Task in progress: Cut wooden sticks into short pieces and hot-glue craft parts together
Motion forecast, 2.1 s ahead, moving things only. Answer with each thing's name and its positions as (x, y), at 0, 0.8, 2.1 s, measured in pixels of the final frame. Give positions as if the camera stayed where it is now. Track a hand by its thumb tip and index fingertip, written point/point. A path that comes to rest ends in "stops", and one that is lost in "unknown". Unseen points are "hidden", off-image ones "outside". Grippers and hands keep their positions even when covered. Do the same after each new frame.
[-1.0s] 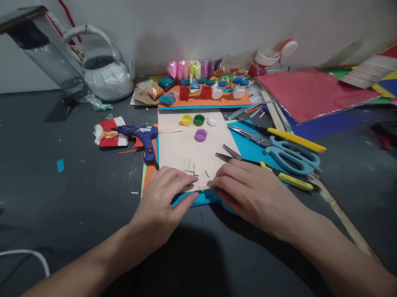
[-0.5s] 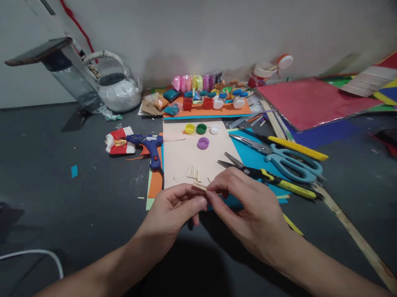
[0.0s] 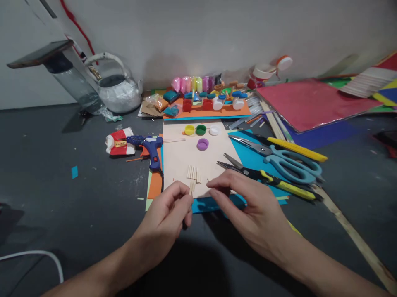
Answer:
blue hot glue gun: (151, 145) (151, 145) (149, 136)
small bundle of wooden sticks: (192, 189) (188, 185) (145, 165)
left hand: (193, 191)/(190, 207) (183, 189)/(185, 199) (152, 173)/(145, 180)
right hand: (213, 190)/(209, 191) (220, 181)/(214, 183) (150, 147)/(158, 151)

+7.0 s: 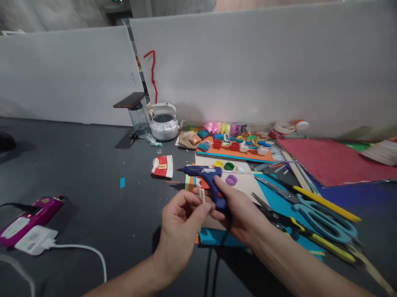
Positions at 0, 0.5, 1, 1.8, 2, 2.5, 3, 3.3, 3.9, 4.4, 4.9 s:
blue hot glue gun: (210, 176) (189, 172) stops
small bundle of wooden sticks: (202, 196) (212, 204) (231, 230) (232, 234) (233, 235) (233, 236) (233, 239) (228, 230) stops
short wooden stick piece: hidden hidden hidden (238, 232) (238, 232) (237, 233) (238, 239) (230, 232) hidden hidden (232, 232)
left hand: (210, 202)/(202, 211) (218, 214)/(210, 219) (234, 238)/(225, 244) (237, 244)/(227, 250) (238, 244)/(228, 251) (238, 245)/(228, 252) (233, 245)/(226, 252) (216, 228)/(213, 238) (226, 227)/(223, 229) (226, 227)/(221, 232) (222, 226)/(220, 230)
right hand: (213, 177)/(201, 190) (221, 180)/(219, 182) (243, 220)/(241, 225) (241, 238)/(237, 231) (241, 239)/(237, 232) (240, 240)/(235, 232) (246, 234)/(240, 227) (248, 231)/(241, 230) (235, 228)/(233, 232) (234, 228)/(237, 237) (250, 222)/(246, 221)

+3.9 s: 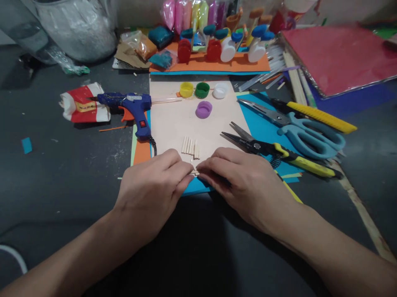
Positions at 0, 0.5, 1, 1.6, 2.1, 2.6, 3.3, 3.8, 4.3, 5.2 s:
small bundle of wooden sticks: (195, 172) (194, 173) (196, 172) (206, 179) (208, 182) (210, 182) (216, 198) (228, 179) (224, 195) hidden
left hand: (189, 171)/(188, 173) (191, 171)/(186, 176) (186, 171)/(185, 174) (195, 179)/(195, 177) (200, 181)/(204, 179) (201, 176)/(204, 181) (199, 180)/(208, 179) (191, 178)/(201, 167) (208, 189)/(212, 190) (179, 161)/(181, 134)
right hand: (202, 170)/(201, 174) (202, 169)/(206, 178) (222, 159)/(217, 158) (222, 169)/(215, 176) (215, 182)/(215, 188) (216, 173)/(214, 185) (215, 194)/(221, 207) (226, 170)/(223, 174) (224, 187)/(217, 174) (232, 156)/(223, 156)

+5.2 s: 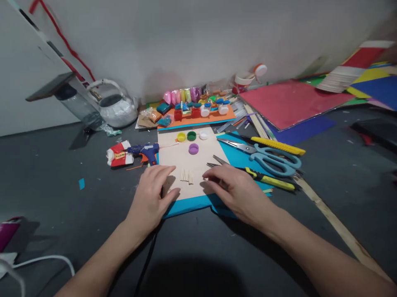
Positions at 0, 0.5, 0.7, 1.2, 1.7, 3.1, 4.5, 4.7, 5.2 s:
left hand: (176, 186)/(176, 168) (185, 185)/(191, 172) (187, 183)/(191, 175) (182, 185)/(185, 170) (184, 182)/(186, 175) (184, 183)/(183, 176) (178, 184)/(177, 175) (178, 184)/(177, 176) (182, 185)/(179, 181)
right hand: (209, 180)/(204, 180) (209, 181)/(202, 183) (217, 175)/(209, 176) (212, 177)/(206, 179) (211, 178)/(206, 181) (195, 186)/(193, 190) (205, 179)/(206, 187) (201, 182)/(205, 189) (202, 177)/(207, 180)

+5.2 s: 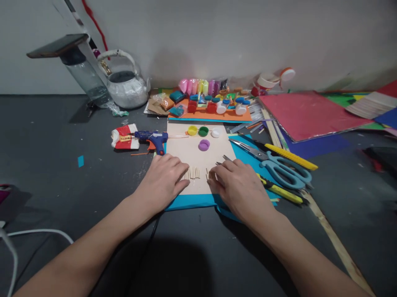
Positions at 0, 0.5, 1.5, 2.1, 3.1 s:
yellow and black snips: (258, 179) (258, 179) (258, 179) (244, 180) (259, 156)
left hand: (189, 180)/(185, 176) (190, 181)/(186, 176) (195, 185)/(200, 183) (199, 185)/(205, 182) (199, 182)/(206, 180)
right hand: (211, 175)/(214, 179) (207, 173)/(208, 180) (194, 223)/(203, 224) (279, 191)/(273, 191) (292, 162)/(293, 166)

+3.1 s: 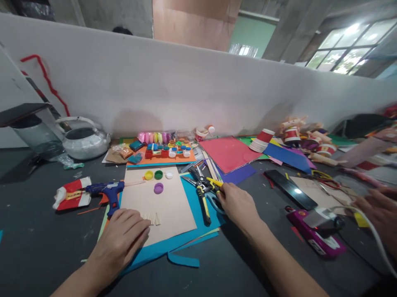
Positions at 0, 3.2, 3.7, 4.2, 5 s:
yellow utility knife: (216, 183) (224, 187) stops
green bottle cap: (158, 175) (151, 167) (153, 168) (155, 167) (146, 174)
left hand: (146, 229)/(152, 225) (153, 169)/(155, 167) (158, 155)/(155, 169) (157, 164)/(162, 162) (150, 177)/(152, 169)
right hand: (221, 192)/(223, 194) (185, 241)/(185, 256) unknown

